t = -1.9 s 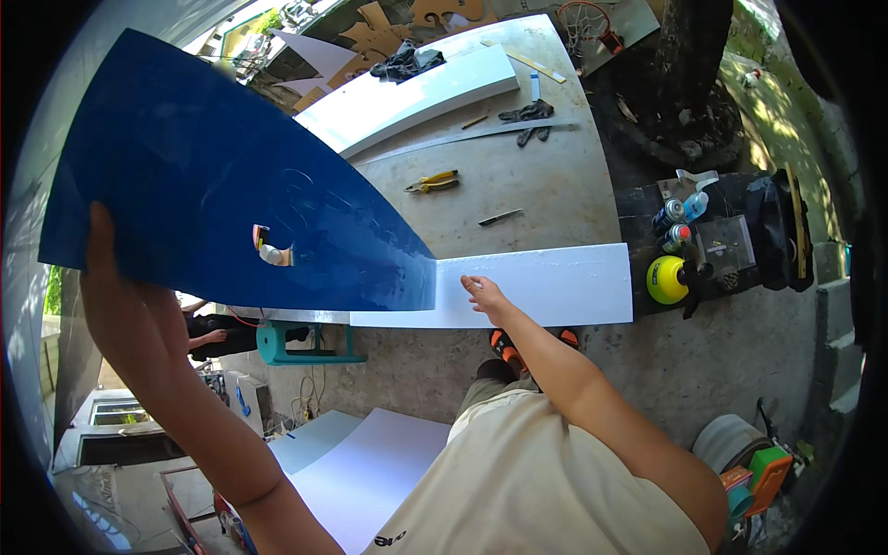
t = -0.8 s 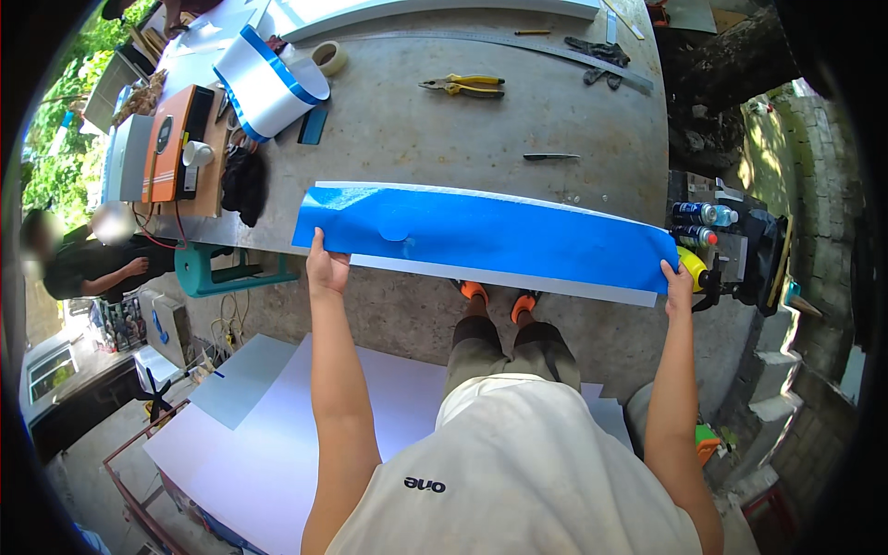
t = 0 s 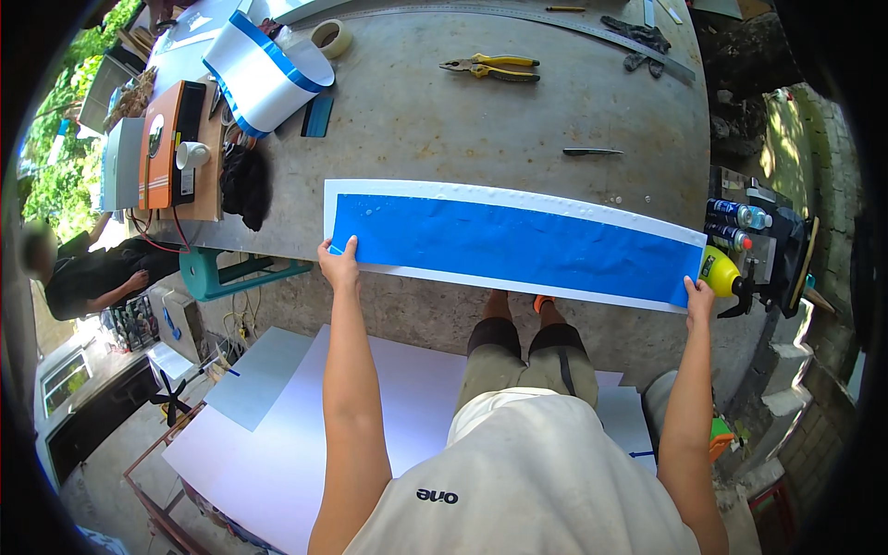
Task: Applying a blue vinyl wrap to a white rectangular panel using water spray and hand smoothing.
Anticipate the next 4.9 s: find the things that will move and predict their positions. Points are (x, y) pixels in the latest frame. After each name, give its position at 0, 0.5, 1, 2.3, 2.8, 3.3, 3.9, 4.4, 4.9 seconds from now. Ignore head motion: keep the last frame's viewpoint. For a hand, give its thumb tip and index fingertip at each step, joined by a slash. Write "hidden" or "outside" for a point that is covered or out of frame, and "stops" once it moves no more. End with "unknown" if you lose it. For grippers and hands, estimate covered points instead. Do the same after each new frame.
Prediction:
blue vinyl sheet: (520, 244) (523, 244) (540, 247) (517, 242) (517, 240) (535, 244) stops

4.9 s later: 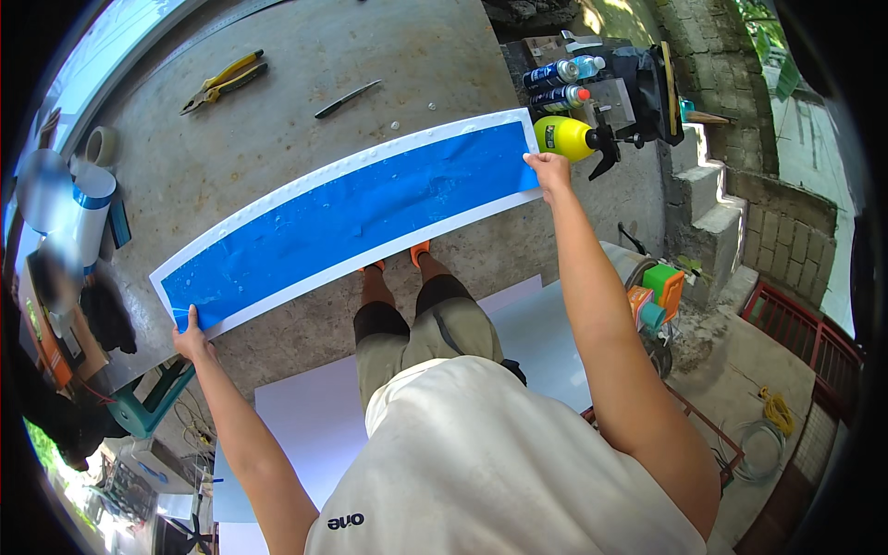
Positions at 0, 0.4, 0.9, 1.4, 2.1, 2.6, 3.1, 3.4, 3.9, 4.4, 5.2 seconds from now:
right hand: (523, 156)/(528, 159) (522, 155)/(526, 160) (536, 153)/(539, 155) (537, 151)/(541, 154) (538, 151)/(540, 154) (539, 152)/(542, 154) (538, 152)/(541, 154) (528, 156)/(532, 159) (520, 157)/(525, 161) (521, 157)/(526, 162) (543, 175)/(550, 174)

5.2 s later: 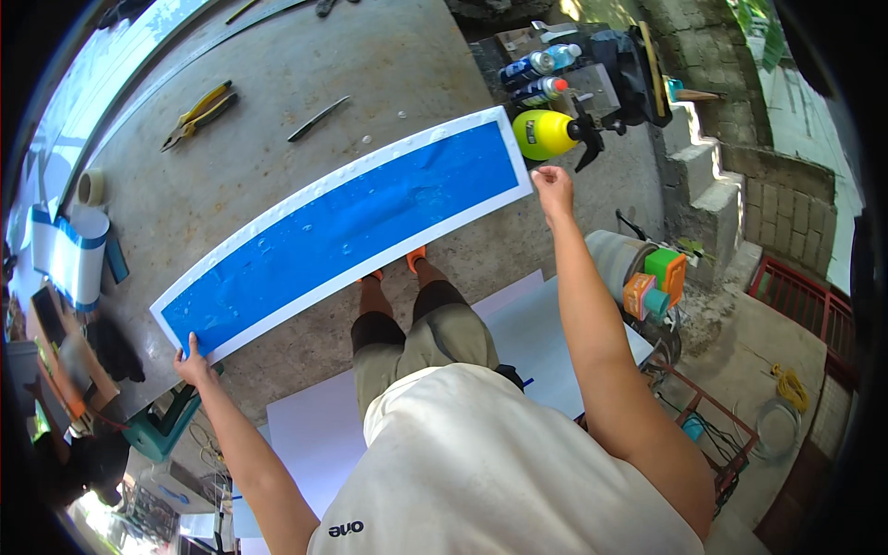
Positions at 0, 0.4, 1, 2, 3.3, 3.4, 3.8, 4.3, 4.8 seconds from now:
left hand: (193, 332)/(183, 347) (211, 326)/(195, 341) (229, 341)/(211, 336) (239, 307)/(211, 294) (244, 296)/(217, 278) (238, 296)/(213, 278) (243, 329)/(224, 315) (294, 330)/(273, 318) (283, 352)/(264, 347)
right hand: (534, 172)/(541, 171) (560, 182)/(563, 179) (551, 165)/(552, 162) (534, 182)/(536, 180) (521, 196)/(522, 190) (521, 195)/(522, 188) (533, 180)/(525, 168) (536, 168)/(527, 156) (506, 160)/(498, 150)

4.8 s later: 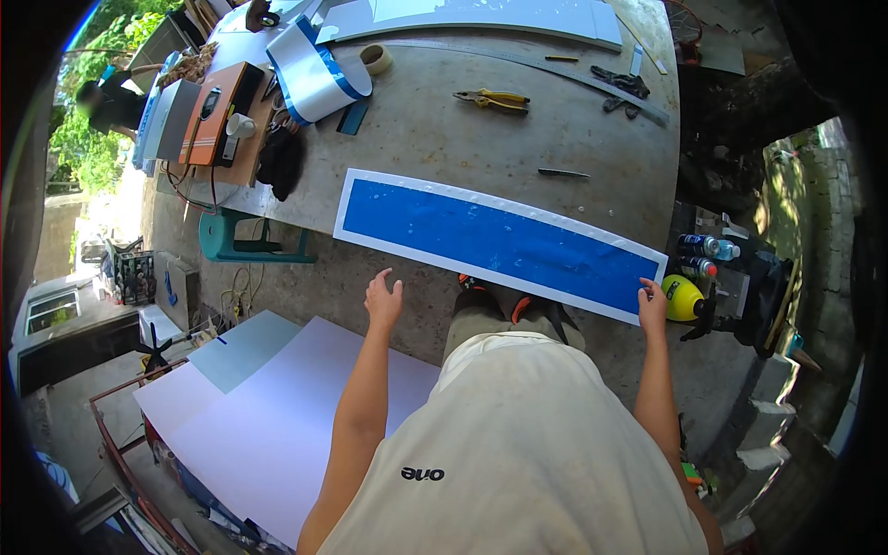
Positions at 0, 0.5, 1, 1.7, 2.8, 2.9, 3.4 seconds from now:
left hand: (399, 283)/(388, 269) (409, 313)/(396, 297) (382, 272)/(372, 261) (342, 244)/(339, 238) (303, 386)/(307, 385) (300, 390)/(303, 389) (279, 369)/(282, 365)
right hand: (642, 290)/(642, 280) (634, 275)/(633, 266) (622, 272)/(619, 269) (522, 248)/(525, 249) (290, 148)/(294, 145) (283, 139)/(287, 137) (287, 89)/(291, 84)

